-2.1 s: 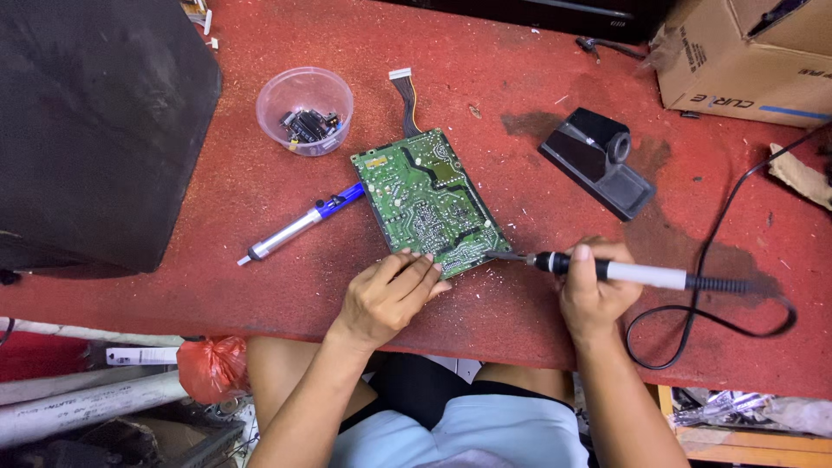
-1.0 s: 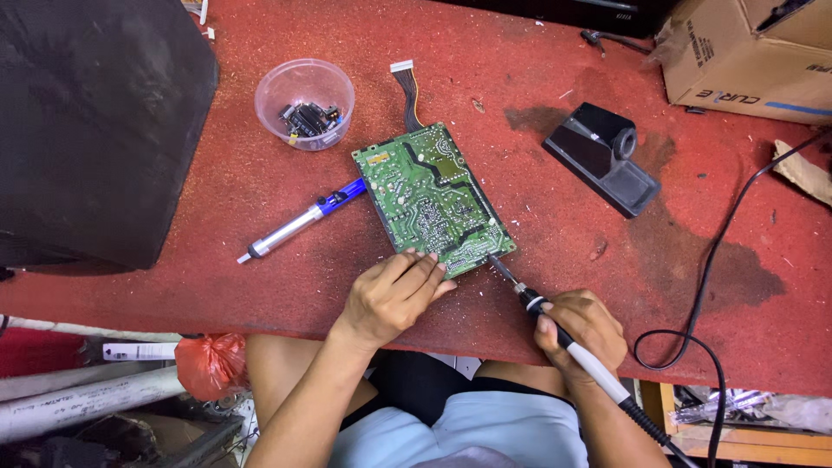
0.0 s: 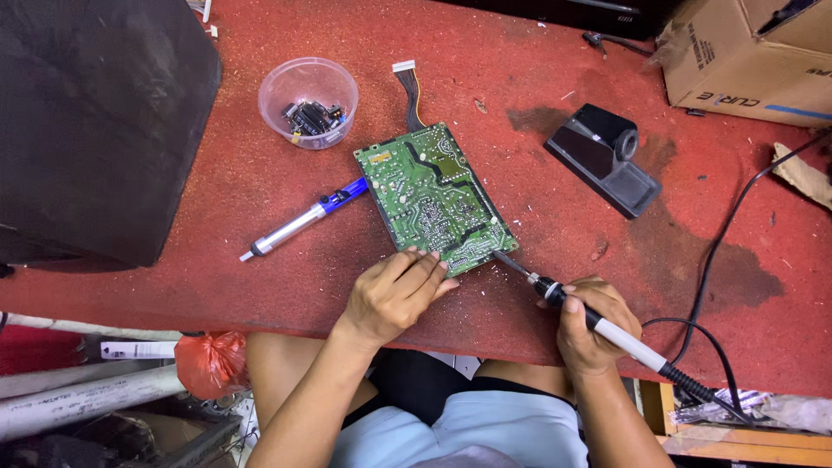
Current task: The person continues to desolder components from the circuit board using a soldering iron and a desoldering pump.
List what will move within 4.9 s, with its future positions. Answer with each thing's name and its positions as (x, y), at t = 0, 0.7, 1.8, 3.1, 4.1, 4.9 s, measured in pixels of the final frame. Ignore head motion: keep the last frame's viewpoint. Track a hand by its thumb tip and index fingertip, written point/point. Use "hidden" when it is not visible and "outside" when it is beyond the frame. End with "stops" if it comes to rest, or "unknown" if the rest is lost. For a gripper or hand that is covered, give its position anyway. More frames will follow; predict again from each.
green circuit board: (435, 199) (436, 200) (436, 198) (437, 195) (435, 183) (439, 167)
black and white soldering iron: (599, 324) (601, 328) (574, 343) (601, 327) (537, 240) (545, 218)
small yellow component: hidden hidden hidden hidden (485, 211) (494, 183)
left hand: (453, 277)/(444, 267) (454, 277)/(443, 266) (456, 275)/(446, 264) (455, 265)/(443, 253) (437, 229)/(424, 221) (448, 196)/(433, 191)
right hand: (571, 297)/(572, 297) (574, 304)/(575, 299) (540, 311)/(545, 306) (568, 312)/(581, 283) (485, 214)/(522, 203) (491, 191)/(539, 184)

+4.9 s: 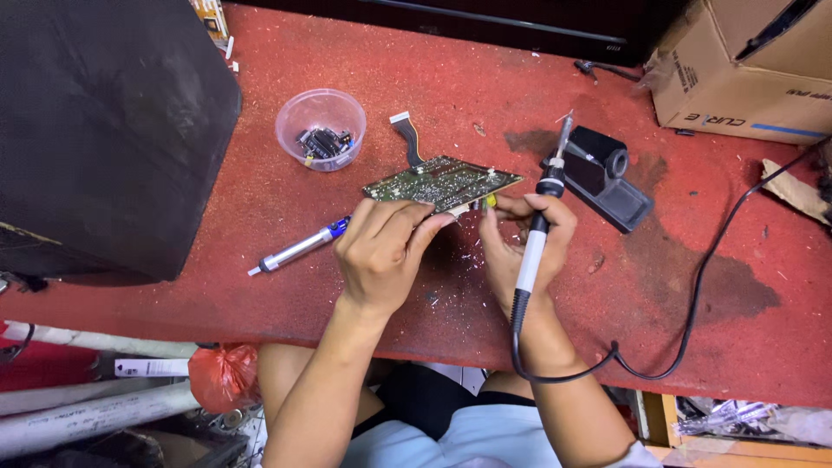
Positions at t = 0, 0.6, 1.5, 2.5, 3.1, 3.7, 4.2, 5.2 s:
green circuit board: (438, 186) (438, 177) (442, 178) (444, 229) stops
black and white soldering iron: (538, 231) (539, 214) (535, 210) (643, 269) (626, 269) stops
left hand: (447, 212)/(432, 207) (438, 203)/(425, 199) (443, 200)/(428, 198) (470, 300)/(456, 289) stops
right hand: (487, 207)/(531, 200) (488, 196)/(526, 183) (488, 194)/(527, 177) (634, 249)/(604, 255) (610, 251)/(586, 258) stops

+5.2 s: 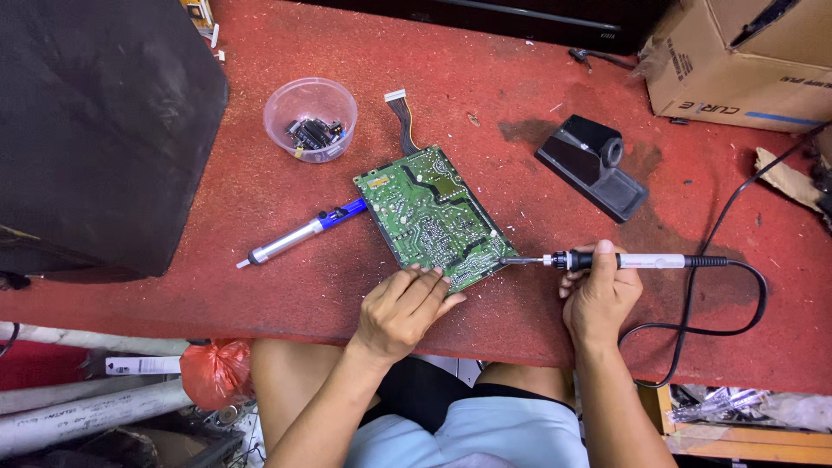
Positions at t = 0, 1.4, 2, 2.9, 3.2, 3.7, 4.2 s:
green circuit board: (435, 218) (435, 218) (435, 217) (432, 200) (421, 181) (443, 188) (411, 164)
black and white soldering iron: (619, 261) (620, 265) (617, 267) (539, 240) (513, 249) (527, 214) (505, 172)
small yellow component: hidden hidden hidden (485, 218) (475, 189) (472, 195) (456, 152)
left hand: (460, 290)/(447, 281) (459, 290)/(447, 282) (459, 290)/(447, 281) (435, 242)/(420, 233) (433, 221)/(414, 216) (423, 211)/(409, 206) (392, 154)/(387, 147)
right hand: (607, 243)/(581, 251) (608, 247)/(581, 251) (602, 248)/(581, 255) (478, 223)/(537, 204) (466, 224)/(505, 220) (455, 202)/(514, 181) (453, 158)/(475, 143)

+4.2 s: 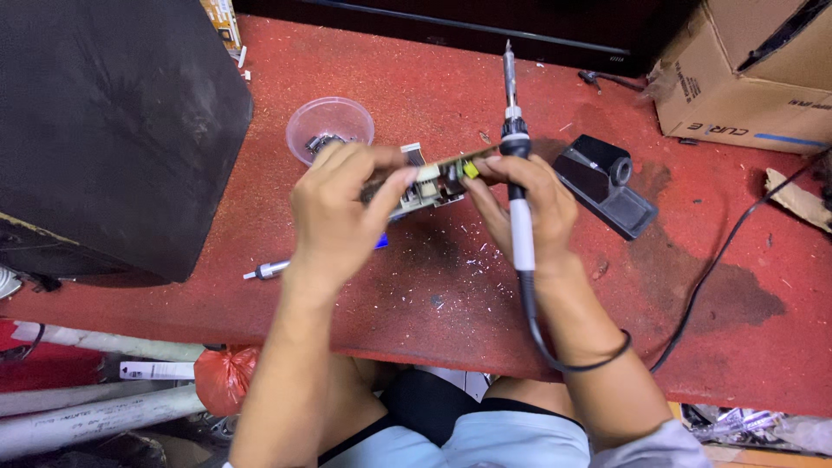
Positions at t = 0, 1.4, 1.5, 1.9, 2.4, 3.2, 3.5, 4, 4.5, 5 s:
green circuit board: (429, 179) (433, 162) (434, 162) (441, 164) (438, 163) (436, 156) (438, 156) (445, 162) stops
black and white soldering iron: (517, 189) (526, 171) (523, 173) (539, 163) (534, 135) (529, 147) (517, 156) (526, 155) (532, 170) (527, 180)
small yellow component: (471, 169) (461, 151) (461, 152) (471, 150) (463, 151) (461, 139) (463, 141) (470, 147) (473, 154) (464, 159)
left hand: (411, 170)/(407, 163) (438, 150)/(434, 135) (439, 151)/(436, 136) (441, 155)/(440, 139) (434, 151)/(437, 136) (428, 143)/(431, 128) (433, 146)/(437, 130) (441, 153)/(440, 138) (444, 159)/(443, 143) (444, 160)/(445, 143)
right hand: (468, 174)/(490, 161) (458, 153)/(526, 134) (452, 155)/(523, 134) (470, 150)/(530, 127) (474, 140)/(514, 100) (459, 151)/(520, 112) (448, 148)/(506, 120) (465, 148)/(519, 118) (470, 154)/(531, 140) (456, 168)/(522, 153)

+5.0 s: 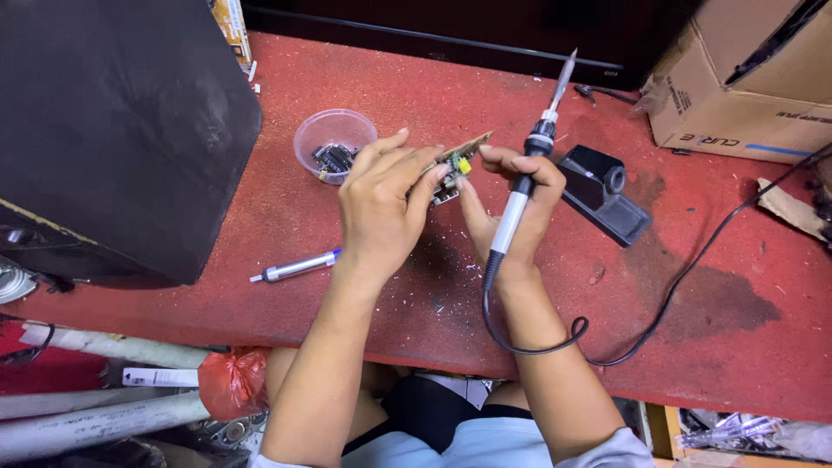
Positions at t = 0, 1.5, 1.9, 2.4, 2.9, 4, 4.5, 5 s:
green circuit board: (446, 169) (402, 158) (444, 207) (446, 239) (436, 243) (447, 248) stops
black and white soldering iron: (523, 186) (523, 196) (609, 190) (559, 233) (452, 147) (630, 233) (589, 241) (586, 242)
small yellow component: (463, 165) hidden (350, 144) stops
left hand: (444, 166)/(445, 151) (385, 146)/(387, 125) (475, 225)/(478, 214) (485, 301)/(486, 300) (487, 309)/(471, 306) (445, 307)/(395, 267) (456, 327)/(400, 264) (456, 324)/(402, 261)
right hand: (455, 175)/(517, 161) (467, 194)/(513, 174) (572, 179)/(586, 167) (545, 247)/(549, 217) (415, 163)/(434, 124) (598, 212)/(602, 231) (560, 222)/(558, 242) (557, 225)/(556, 244)

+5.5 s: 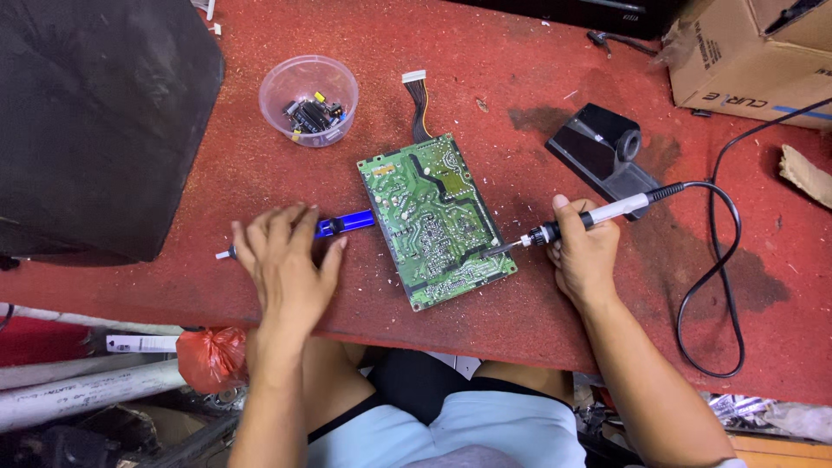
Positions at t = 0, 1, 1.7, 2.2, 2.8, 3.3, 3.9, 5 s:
green circuit board: (437, 220) (400, 159) (446, 163) (446, 166) (456, 186) (457, 194) (461, 199) (448, 211)
black and white soldering iron: (590, 217) (638, 219) (576, 139) (566, 149) (579, 203) (580, 222) (585, 232) (642, 206)
blue and silver desoldering pump: (304, 233) (283, 263) stops
left hand: (344, 246)/(319, 215) (339, 162)/(339, 163) (408, 176)/(395, 182) (399, 182)/(387, 189) (428, 223)/(422, 220) (439, 232)/(433, 229) (450, 241)/(444, 241) (439, 285)/(432, 275)
right hand: (559, 197)/(558, 219) (636, 191)/(608, 194) (477, 169)/(577, 87) (481, 176)/(567, 101) (501, 212)/(581, 159) (511, 226)/(584, 179) (511, 238)/(584, 191) (619, 196)/(601, 214)

